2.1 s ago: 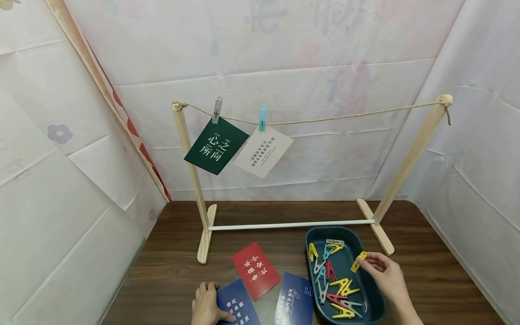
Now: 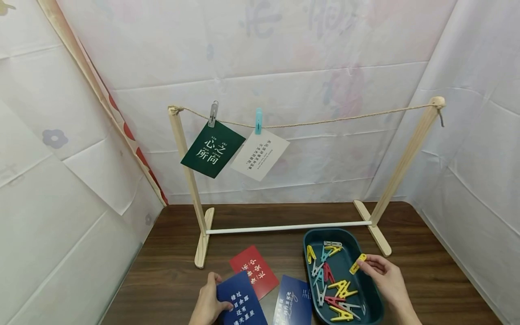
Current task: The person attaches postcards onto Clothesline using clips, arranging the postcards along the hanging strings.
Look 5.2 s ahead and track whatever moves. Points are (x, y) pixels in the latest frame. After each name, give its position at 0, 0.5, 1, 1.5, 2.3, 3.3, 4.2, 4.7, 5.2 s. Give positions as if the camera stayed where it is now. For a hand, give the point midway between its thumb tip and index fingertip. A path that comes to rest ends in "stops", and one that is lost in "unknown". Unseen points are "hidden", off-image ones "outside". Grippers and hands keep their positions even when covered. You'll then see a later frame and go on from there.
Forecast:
navy postcard with four lines of text: (241, 302) (244, 296) (245, 287) (248, 283) (268, 266) (280, 246) (287, 227) (292, 216) (296, 208)
yellow clothespin: (357, 264) (357, 264) (355, 261) (353, 250) (346, 225) (335, 197) (328, 173) (323, 162) (318, 154)
left hand: (219, 296) (225, 294) (230, 287) (237, 275) (259, 255) (271, 233) (280, 214) (285, 203) (290, 197)
right hand: (356, 259) (355, 259) (353, 256) (350, 246) (343, 223) (333, 194) (324, 169) (319, 157) (314, 147)

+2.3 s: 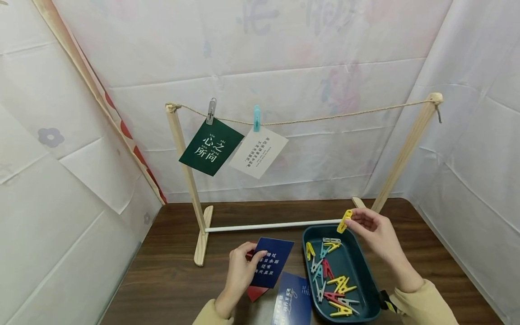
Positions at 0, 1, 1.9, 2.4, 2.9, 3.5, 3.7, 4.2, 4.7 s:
navy postcard with four lines of text: (268, 263) (280, 243) (287, 224) (291, 213) (296, 206) (297, 195) (299, 191) (301, 182) (299, 173)
yellow clothespin: (344, 221) (334, 194) (327, 170) (322, 159) (317, 152) (314, 140) (313, 136) (311, 126) (309, 120)
left hand: (258, 252) (271, 230) (280, 211) (284, 201) (289, 195) (291, 183) (293, 178) (295, 169) (293, 159)
right hand: (342, 219) (332, 191) (323, 166) (318, 154) (313, 145) (309, 133) (307, 130) (305, 118) (305, 112)

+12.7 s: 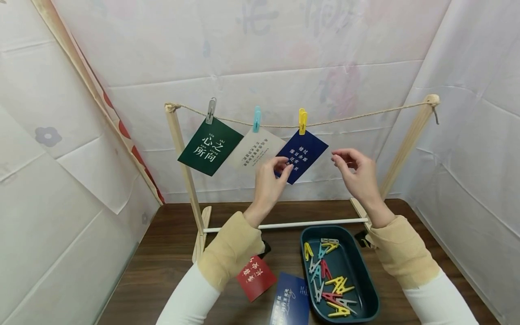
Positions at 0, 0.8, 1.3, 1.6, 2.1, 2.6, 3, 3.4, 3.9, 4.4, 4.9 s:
left hand: (283, 163) (286, 194) (289, 215) (292, 225) (295, 242) (296, 252) (298, 259) (301, 264) (301, 268) stops
right hand: (328, 155) (324, 185) (318, 207) (317, 218) (314, 230) (315, 235) (319, 242) (317, 245) (317, 246) stops

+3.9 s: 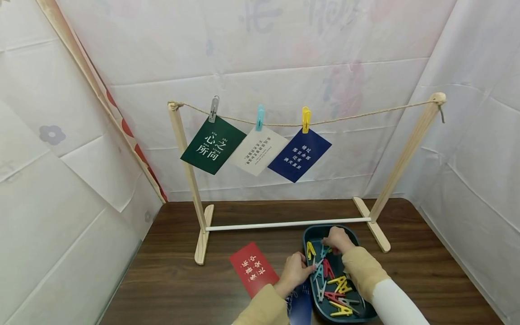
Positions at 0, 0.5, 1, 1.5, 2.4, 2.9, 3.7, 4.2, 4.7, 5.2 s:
light blue clothespin: (325, 250) (323, 250) (321, 249) (321, 250) (322, 249) (324, 245) (327, 243) (330, 246) (335, 245) (337, 247)
left hand: (304, 267) (304, 267) (304, 268) (305, 268) (305, 268) (305, 269) (302, 265) (286, 266) (274, 278) (276, 295)
right hand: (319, 246) (316, 246) (315, 246) (315, 248) (315, 249) (319, 247) (320, 242) (324, 241) (330, 242) (333, 243)

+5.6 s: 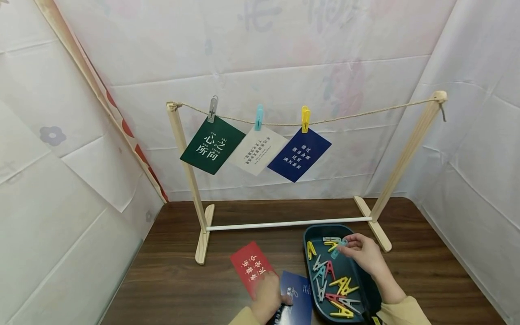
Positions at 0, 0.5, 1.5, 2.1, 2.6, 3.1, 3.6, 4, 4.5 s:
light blue clothespin: (339, 249) (340, 252) (339, 254) (341, 255) stops
blue postcard with cursive script: (293, 301) (294, 301) (293, 301) (293, 299) (293, 300) (292, 300) (292, 300) (290, 299) (283, 296)
left hand: (277, 295) (277, 299) (278, 301) (278, 294) (281, 287) (282, 288) (281, 289) (277, 287) (272, 283)
right hand: (336, 246) (338, 249) (337, 251) stops

